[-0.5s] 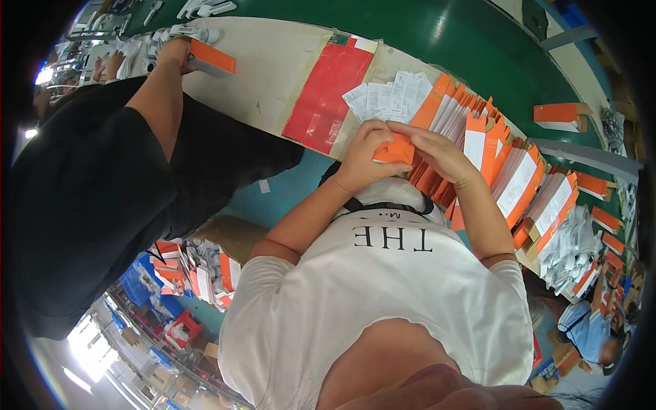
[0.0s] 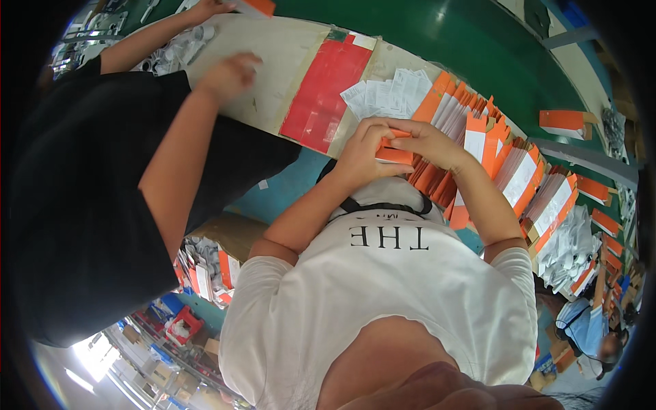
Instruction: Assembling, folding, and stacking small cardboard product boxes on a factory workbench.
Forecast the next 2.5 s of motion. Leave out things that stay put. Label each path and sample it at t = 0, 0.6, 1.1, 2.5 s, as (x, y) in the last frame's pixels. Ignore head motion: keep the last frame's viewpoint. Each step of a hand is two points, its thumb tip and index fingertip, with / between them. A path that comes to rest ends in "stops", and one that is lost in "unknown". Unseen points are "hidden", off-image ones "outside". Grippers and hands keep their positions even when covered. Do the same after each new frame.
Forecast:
orange and white cardboard box: (395, 150) (353, 119) (359, 112) (292, 87)
left hand: (406, 169)/(391, 138) (282, 88)/(301, 82) (309, 110)/(329, 107) (427, 158)/(439, 140)
right hand: (394, 138)/(382, 122) (409, 90)/(409, 85) (392, 118)/(382, 109) (459, 138)/(468, 116)

